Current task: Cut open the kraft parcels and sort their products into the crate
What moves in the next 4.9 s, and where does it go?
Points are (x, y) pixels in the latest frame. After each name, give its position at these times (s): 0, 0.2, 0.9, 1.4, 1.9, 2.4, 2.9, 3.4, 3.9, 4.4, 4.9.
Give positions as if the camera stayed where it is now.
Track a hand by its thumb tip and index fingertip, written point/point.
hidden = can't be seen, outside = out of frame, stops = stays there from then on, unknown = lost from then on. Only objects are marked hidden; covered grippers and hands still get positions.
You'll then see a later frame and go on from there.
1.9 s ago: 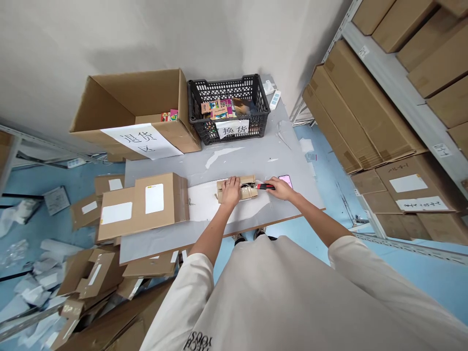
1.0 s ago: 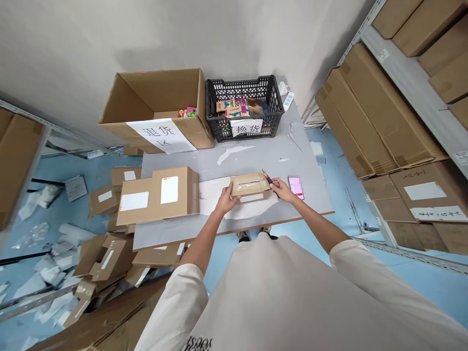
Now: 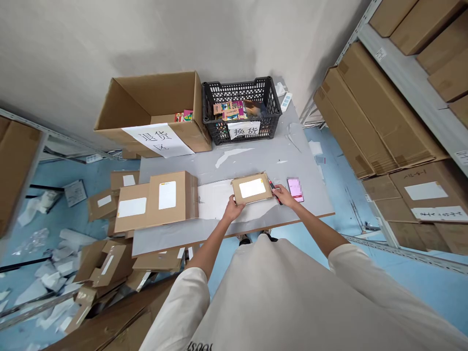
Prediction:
small kraft parcel with white label: (252, 189) (251, 187) (252, 183) stops
red and black utility knife: (273, 187) (273, 186) (276, 177) (256, 178) (249, 179) (251, 179) (269, 177) (283, 175) (283, 177) (278, 175) (279, 175)
left hand: (244, 203)/(235, 195) (242, 202)/(232, 190) (241, 196)/(239, 184) (240, 199)/(243, 184) (238, 200)/(242, 185) (237, 199)/(242, 186) (236, 199)/(241, 186) (239, 198)/(242, 184) (260, 189)/(261, 180) stops
right hand: (271, 189)/(273, 189) (271, 186)/(273, 186) (273, 174)/(273, 175) (256, 178)/(255, 179) (250, 179)/(250, 181) (252, 178)/(255, 182) (271, 176)/(273, 179) (285, 174)/(286, 179) (286, 176)/(286, 181) (282, 175)/(278, 175) (281, 176)/(280, 178)

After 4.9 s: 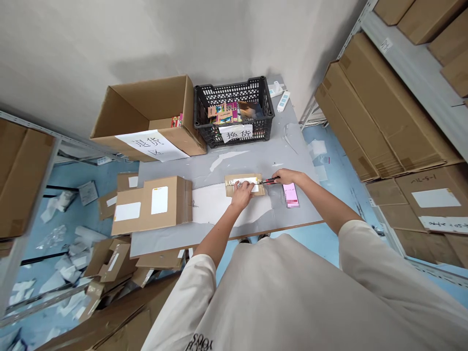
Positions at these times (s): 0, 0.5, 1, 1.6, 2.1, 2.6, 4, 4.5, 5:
red and black utility knife: (272, 180) (272, 184) (272, 187) (276, 181) (275, 185) (271, 185) (271, 189) (268, 191) (273, 183)
left hand: (251, 195)/(253, 186) (250, 195)/(254, 186) (251, 195)/(254, 186) (251, 193)/(253, 181) (254, 194)/(256, 185) (253, 194)/(256, 185) (248, 184)/(250, 176) (245, 188)/(249, 179) (244, 188)/(248, 180)
right hand: (274, 182)/(273, 183) (273, 186)/(274, 188) (270, 191)/(273, 192) (274, 185)/(276, 185) (273, 189)/(274, 189) (272, 188)/(272, 186) (272, 192)/(268, 185) (270, 194)/(266, 187) (276, 187)/(273, 181)

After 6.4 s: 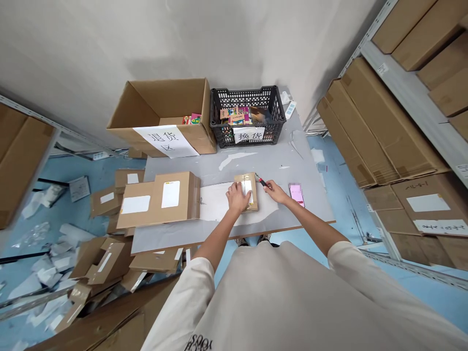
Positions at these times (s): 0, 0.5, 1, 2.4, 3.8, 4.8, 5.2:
small kraft parcel with white label: (246, 192) (241, 191) stops
red and black utility knife: (263, 182) (264, 185) (269, 190) (267, 193) (269, 199) (267, 196) (266, 195)
left hand: (249, 191)/(241, 182) (245, 204)/(255, 187) (251, 203)/(251, 192) (250, 204)/(253, 194) (251, 204)/(253, 196) (245, 190)/(248, 181) (246, 190)/(248, 181)
right hand: (262, 187)/(264, 186) (261, 185)/(263, 186) (268, 189)/(270, 193) (266, 193)/(269, 197) (265, 198)/(269, 202) (270, 199)/(264, 193) (268, 199)/(263, 193)

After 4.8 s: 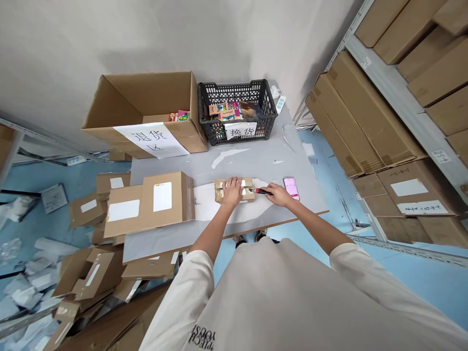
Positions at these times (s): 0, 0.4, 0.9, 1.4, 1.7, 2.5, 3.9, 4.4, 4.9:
red and black utility knife: (263, 191) (262, 191) (267, 182) (272, 182) (272, 182) hidden hidden (275, 187) (275, 187)
left hand: (241, 187)/(243, 178) (241, 187)/(243, 178) (237, 191)/(236, 179) (222, 201)/(219, 191) (222, 201)/(218, 192) (230, 200)/(228, 191) (231, 206)/(227, 182) (232, 207)/(228, 181) (234, 208)/(230, 182)
right hand: (266, 194)/(260, 189) (264, 195)/(259, 188) (267, 187)/(266, 182) (270, 186)/(272, 184) (270, 186)/(272, 183) (250, 179)/(247, 173) (265, 183)/(259, 180) (249, 197)/(245, 188) (249, 194)/(247, 192)

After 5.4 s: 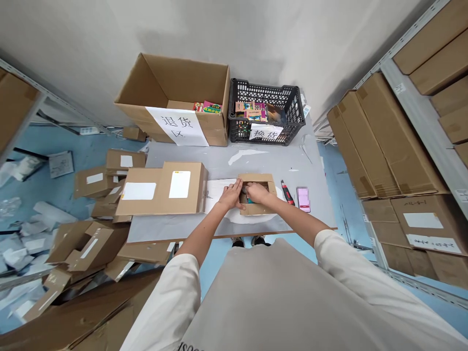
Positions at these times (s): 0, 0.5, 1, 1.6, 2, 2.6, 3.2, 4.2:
white foam wrap: hidden hidden hidden (249, 194) (275, 176) (284, 172) stops
teal and orange product pack: (250, 199) hidden hidden hidden (290, 159) hidden hidden hidden
left hand: (244, 209)/(244, 181) (243, 210)/(244, 180) (242, 210)/(244, 180) (243, 208)/(244, 180) (243, 208)/(244, 179) (247, 208)/(243, 181) (248, 199)/(235, 178) (242, 193)/(242, 190)

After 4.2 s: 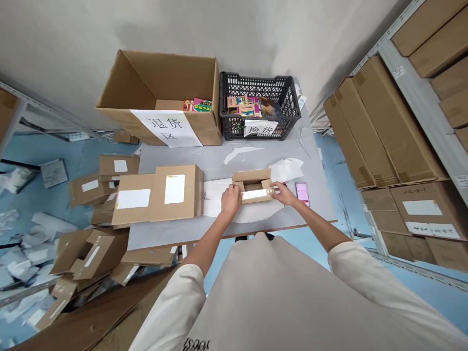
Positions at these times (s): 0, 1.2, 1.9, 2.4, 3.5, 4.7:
small kraft parcel with white label: (254, 187) (223, 163) (220, 160) stops
white foam wrap: (287, 170) (287, 170) (284, 169) (286, 167) (248, 162) (223, 162)
left hand: (240, 194)/(240, 190) (228, 185)/(230, 172) (258, 187)/(262, 180) (266, 184)/(267, 177) (245, 169)/(245, 163) (216, 169)/(220, 161)
right hand: (271, 193)/(269, 186) (245, 169)/(242, 161) (276, 170)/(279, 160) (283, 164)/(279, 163) (253, 165)/(247, 165) (228, 168)/(223, 162)

